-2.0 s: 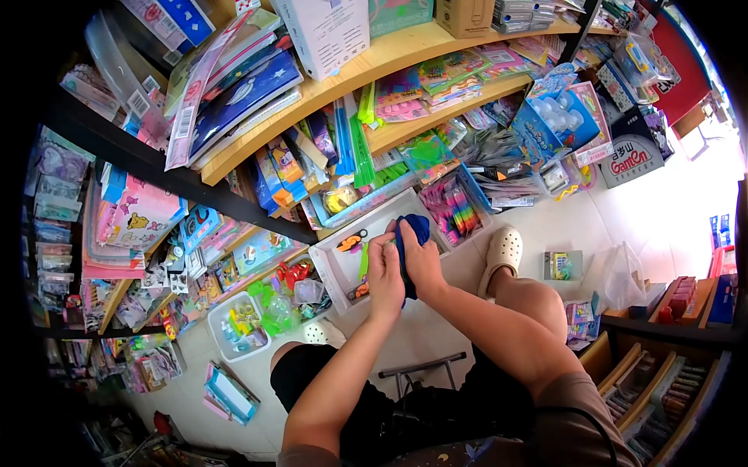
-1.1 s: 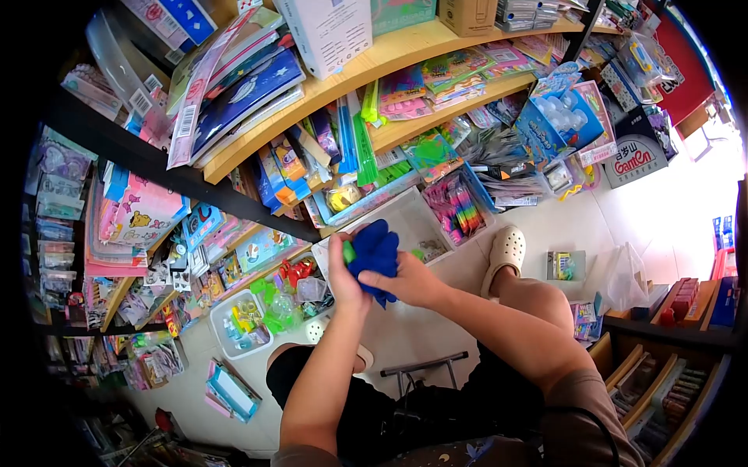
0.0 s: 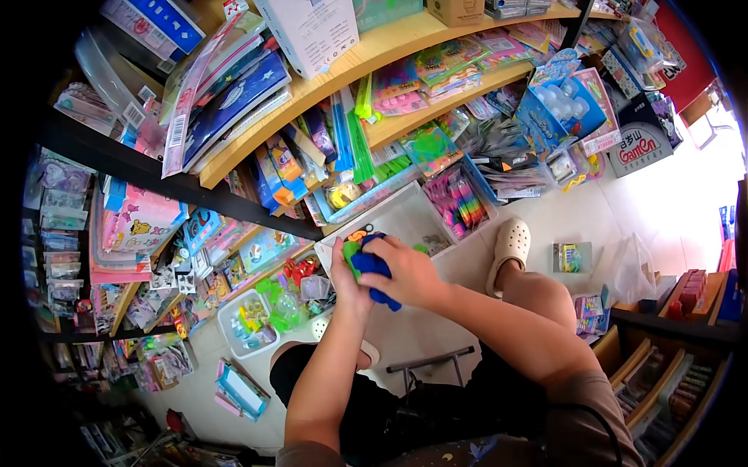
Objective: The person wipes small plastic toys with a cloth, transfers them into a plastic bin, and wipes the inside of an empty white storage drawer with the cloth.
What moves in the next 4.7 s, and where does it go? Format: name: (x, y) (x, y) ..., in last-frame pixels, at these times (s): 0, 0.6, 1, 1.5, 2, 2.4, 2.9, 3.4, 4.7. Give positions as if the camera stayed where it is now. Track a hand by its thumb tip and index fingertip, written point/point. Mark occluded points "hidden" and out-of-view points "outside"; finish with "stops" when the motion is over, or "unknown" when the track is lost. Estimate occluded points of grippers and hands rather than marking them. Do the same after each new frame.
dark blue cloth: (374, 266) (368, 274) (354, 266) (374, 276) (391, 279) (390, 251) (357, 233) (382, 214) (371, 231)
translucent green plastic toy: (351, 253) (331, 260) (322, 261) (352, 234) (327, 235) (328, 252) (380, 275) (354, 265) (348, 264)
left hand: (337, 239)/(364, 233) (316, 244)/(351, 228) (314, 239)/(342, 225) (333, 236)/(347, 223) (296, 237)/(305, 217) (298, 245)/(309, 220) (355, 244)/(361, 228) (327, 245)/(345, 232) (322, 247)/(334, 234)
right hand: (366, 280)/(370, 252) (358, 282)/(363, 255) (345, 285)/(345, 249) (361, 244)/(367, 234) (369, 251)/(376, 247) (378, 254)/(385, 230) (367, 247)/(370, 220) (382, 194)/(391, 191) (372, 228)/(368, 223)

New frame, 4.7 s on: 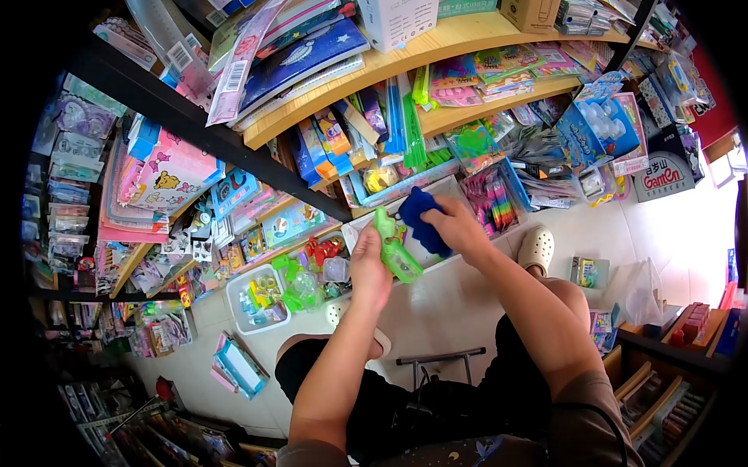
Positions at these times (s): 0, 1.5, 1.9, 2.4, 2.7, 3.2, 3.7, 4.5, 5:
dark blue cloth: (421, 218) (430, 233) (438, 270) (437, 254) (445, 256) (427, 232) (423, 251) (451, 235) (421, 254)
translucent green plastic toy: (395, 249) (399, 246) (382, 230) (380, 229) (381, 226) (382, 221) (379, 227) (358, 222) (380, 226)
left hand: (371, 228)/(382, 216) (375, 225)/(389, 214) (356, 216)/(366, 201) (348, 212)/(360, 202) (347, 211)/(366, 203) (356, 212)/(376, 204) (352, 218)/(371, 210) (318, 217)/(337, 205) (349, 217)/(365, 207)
right hand: (424, 215)/(418, 210) (428, 209)/(430, 209) (416, 267)/(413, 247) (435, 240)/(437, 228) (440, 244)/(444, 230) (425, 253)/(421, 234) (421, 265)/(428, 237) (457, 210)/(448, 218) (412, 250)/(416, 230)

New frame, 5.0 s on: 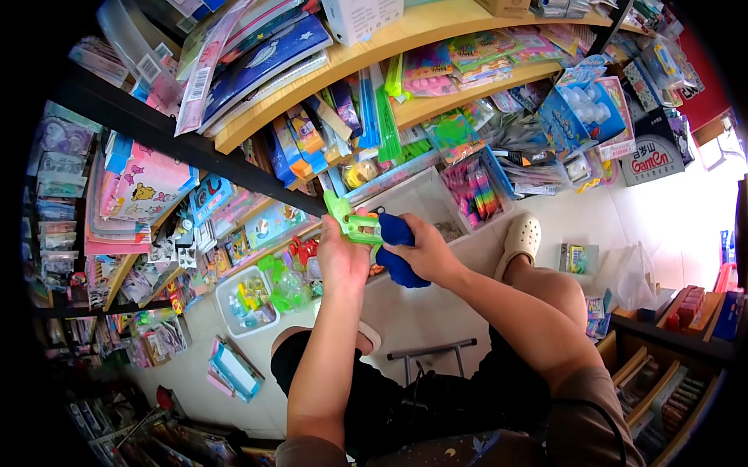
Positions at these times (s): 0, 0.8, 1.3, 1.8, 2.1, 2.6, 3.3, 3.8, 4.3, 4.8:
dark blue cloth: (399, 249) (410, 241) (407, 252) (411, 257) (425, 251) (387, 220) (419, 240) (416, 240) (411, 232) (402, 243)
translucent green plastic toy: (355, 223) (345, 221) (355, 224) (355, 226) (347, 226) (353, 219) (341, 231) (366, 229) (365, 229) (350, 230)
left hand: (323, 216)/(339, 204) (305, 217)/(320, 203) (318, 215)/(332, 204) (319, 216)/(333, 205) (309, 217)/(325, 205) (336, 216)/(348, 205) (310, 227)/(325, 211) (334, 224)/(354, 209) stops
right hand: (388, 245)/(392, 225) (410, 209)/(393, 228) (396, 247)/(400, 233) (404, 254)/(402, 238) (421, 237)/(419, 225) (381, 253)/(371, 222) (406, 233)/(412, 221) (397, 229)/(405, 223) (399, 213)/(411, 220) (396, 222)/(396, 215)

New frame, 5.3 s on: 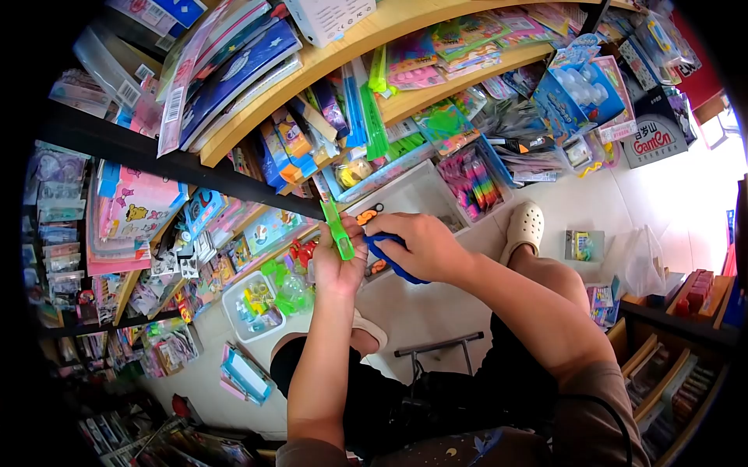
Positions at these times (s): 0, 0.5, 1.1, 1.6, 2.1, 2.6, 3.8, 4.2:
dark blue cloth: (392, 256) (392, 266) (381, 245) (372, 251) (420, 292) (406, 299) (434, 276) (474, 270)
translucent green plastic toy: (338, 229) (336, 230) (340, 238) (334, 241) (387, 261) (348, 288) (283, 270) (289, 276)
left hand: (320, 220)/(340, 211) (313, 219)/(337, 210) (310, 232)/(328, 221) (300, 242)/(314, 229) (384, 277)/(379, 262) (348, 291)/(350, 279) (296, 276)/(280, 277) (391, 246)/(383, 235)
right hand: (383, 242)/(375, 232) (381, 260)/(373, 248) (376, 236)/(369, 223) (370, 270)/(361, 259) (393, 282)/(406, 278) (381, 290)/(389, 281) (420, 298)/(427, 290) (455, 309)/(457, 293)

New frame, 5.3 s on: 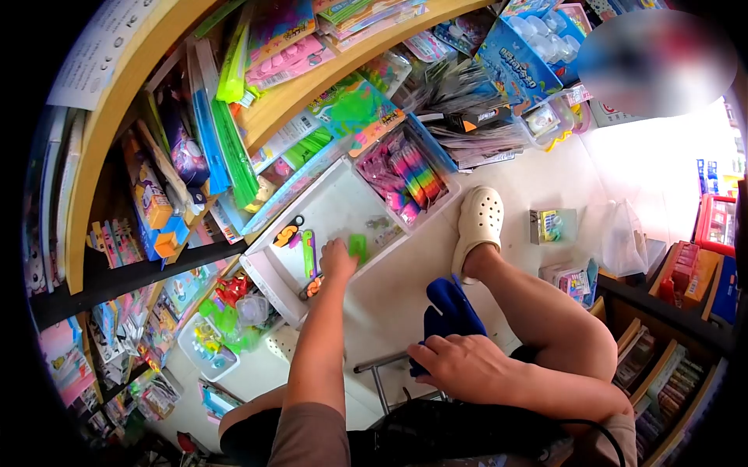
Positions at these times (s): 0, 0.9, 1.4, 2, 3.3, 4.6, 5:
dark blue cloth: (449, 318) (389, 326) (312, 347) (329, 360) (345, 334) (311, 323) (300, 333)
translucent green plastic toy: (358, 246) (355, 296) hidden hidden hidden (291, 322) (277, 328)
left hand: (357, 258)/(341, 246) (341, 286)/(358, 281) (299, 327)/(315, 312) (287, 319)/(287, 299) (311, 314)/(323, 309) (282, 306)/(297, 305) (264, 310)/(278, 306)
right hand: (422, 378)/(421, 351) (385, 338)/(386, 290) (298, 349)/(298, 308) (300, 330)/(315, 334) (316, 307)/(320, 318) (296, 298)/(299, 304) (285, 299)/(293, 315)

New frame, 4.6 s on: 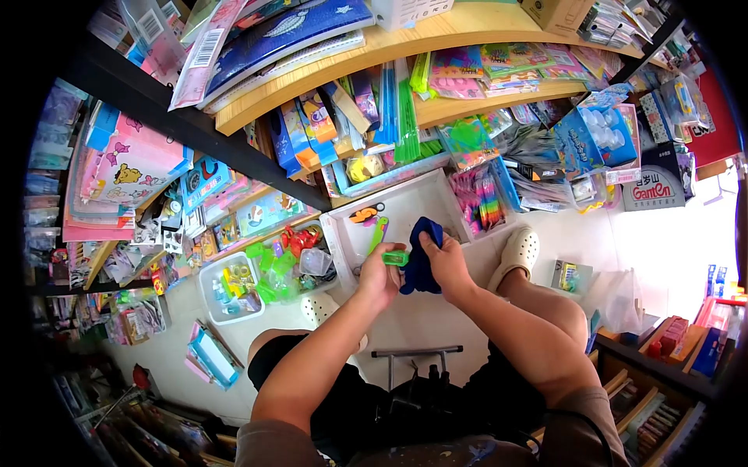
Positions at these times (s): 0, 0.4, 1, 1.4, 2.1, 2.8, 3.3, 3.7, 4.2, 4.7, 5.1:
dark blue cloth: (422, 257) (417, 258) (416, 253) (396, 256) (375, 269) (423, 257) (439, 277) (463, 283) (479, 265) (491, 262) (501, 244)
translucent green plastic toy: (395, 258) (390, 255) (371, 237) (365, 235) (357, 234) (353, 246) (270, 261) hidden hidden hidden hidden
green and purple toy knife: (378, 235) (378, 235) (378, 235) (378, 235) (378, 235) (378, 235) (378, 235) (378, 235) (378, 235) (401, 229) (434, 231)
left hand: (391, 244)/(404, 247) (384, 238)/(396, 239) (363, 217)/(379, 216) (356, 217)/(363, 211) (344, 219)/(344, 214) (347, 232)/(347, 228) (280, 263)/(272, 259) (296, 242)/(286, 235) (385, 246)/(372, 236) (400, 230)/(399, 226) (415, 237)/(429, 227)
right hand: (422, 233)/(416, 241) (425, 225)/(412, 246) (417, 227)/(404, 242) (389, 247)/(386, 244) (371, 275)/(363, 262) (384, 297)/(384, 285) (410, 311)/(409, 300) (434, 313)/(433, 301) (461, 312)/(459, 297) (484, 272)/(486, 264) (463, 257)/(466, 233)

